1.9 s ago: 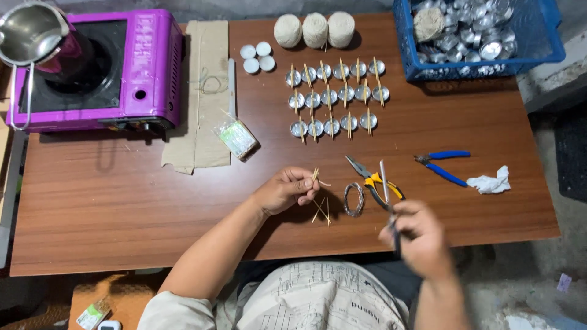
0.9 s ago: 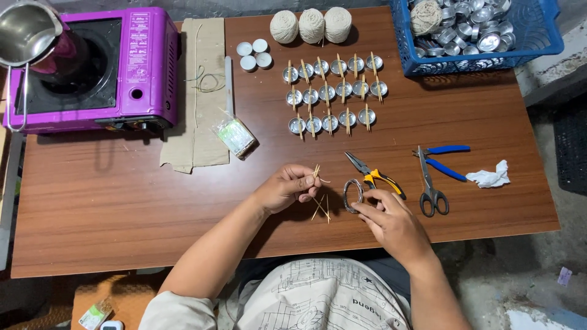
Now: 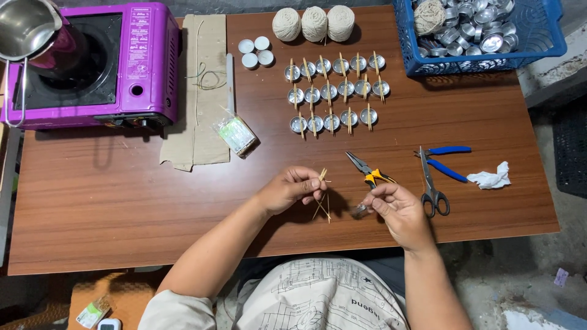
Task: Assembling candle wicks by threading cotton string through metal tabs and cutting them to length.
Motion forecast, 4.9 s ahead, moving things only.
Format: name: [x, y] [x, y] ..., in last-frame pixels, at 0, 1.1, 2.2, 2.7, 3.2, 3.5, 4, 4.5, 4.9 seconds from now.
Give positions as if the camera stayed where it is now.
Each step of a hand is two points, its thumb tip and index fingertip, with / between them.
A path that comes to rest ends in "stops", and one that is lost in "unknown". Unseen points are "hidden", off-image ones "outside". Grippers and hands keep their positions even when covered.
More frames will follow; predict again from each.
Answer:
small bundle of wooden sticks: [321, 177] [335, 196] [334, 201] [336, 203] [337, 199] stops
left hand: [321, 182]/[326, 187] [333, 198]/[334, 204] [331, 204]/[331, 211] [331, 205]/[333, 212] [332, 204]/[334, 209] stops
right hand: [374, 200]/[373, 191] [340, 195]/[336, 186] [341, 200]/[332, 195] [341, 203]/[334, 198] [343, 198]/[338, 196] [342, 196]/[338, 194] [339, 197]/[334, 194] [340, 198]/[338, 197] [338, 198]/[337, 199]

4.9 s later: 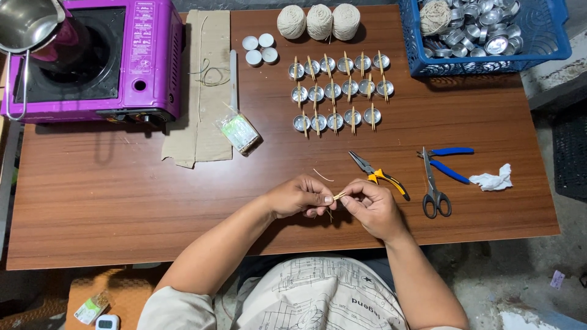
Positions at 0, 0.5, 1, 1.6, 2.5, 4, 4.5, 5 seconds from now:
right hand: [341, 197]/[340, 198] [339, 199]/[340, 201] [339, 197]/[337, 200] [346, 194]/[348, 180] [346, 190]/[348, 192] [342, 197]/[341, 192] stops

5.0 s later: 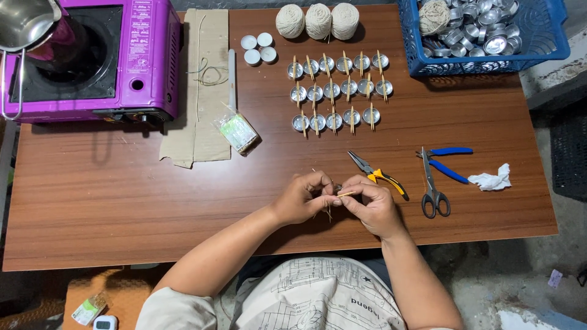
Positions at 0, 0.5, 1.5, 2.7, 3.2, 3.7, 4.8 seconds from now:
left hand: [341, 201]/[332, 196] [337, 192]/[339, 178] [338, 188]/[344, 180] [338, 189]/[343, 179] [339, 191]/[344, 182] [340, 197]/[344, 188] [335, 195]/[336, 189]
right hand: [338, 198]/[338, 196] [345, 194]/[347, 190] [345, 192]/[344, 189] [347, 189]/[348, 189] [345, 189]/[345, 191] [344, 194]/[345, 198] [334, 197]/[337, 200]

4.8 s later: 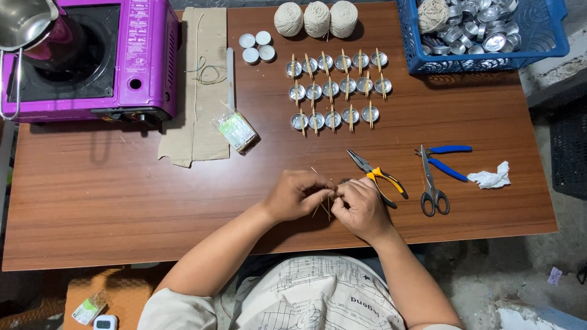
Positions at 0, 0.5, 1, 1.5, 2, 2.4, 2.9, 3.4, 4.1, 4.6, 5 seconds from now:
right hand: [335, 196]/[338, 198] [346, 188]/[345, 194] [353, 186]/[353, 188] [346, 195]/[349, 198] [343, 198]/[345, 200] [344, 192]/[344, 190] [346, 189]/[346, 190] [341, 191]/[337, 188] [343, 192]/[339, 194] [348, 189]/[347, 187] [346, 190]/[344, 186]

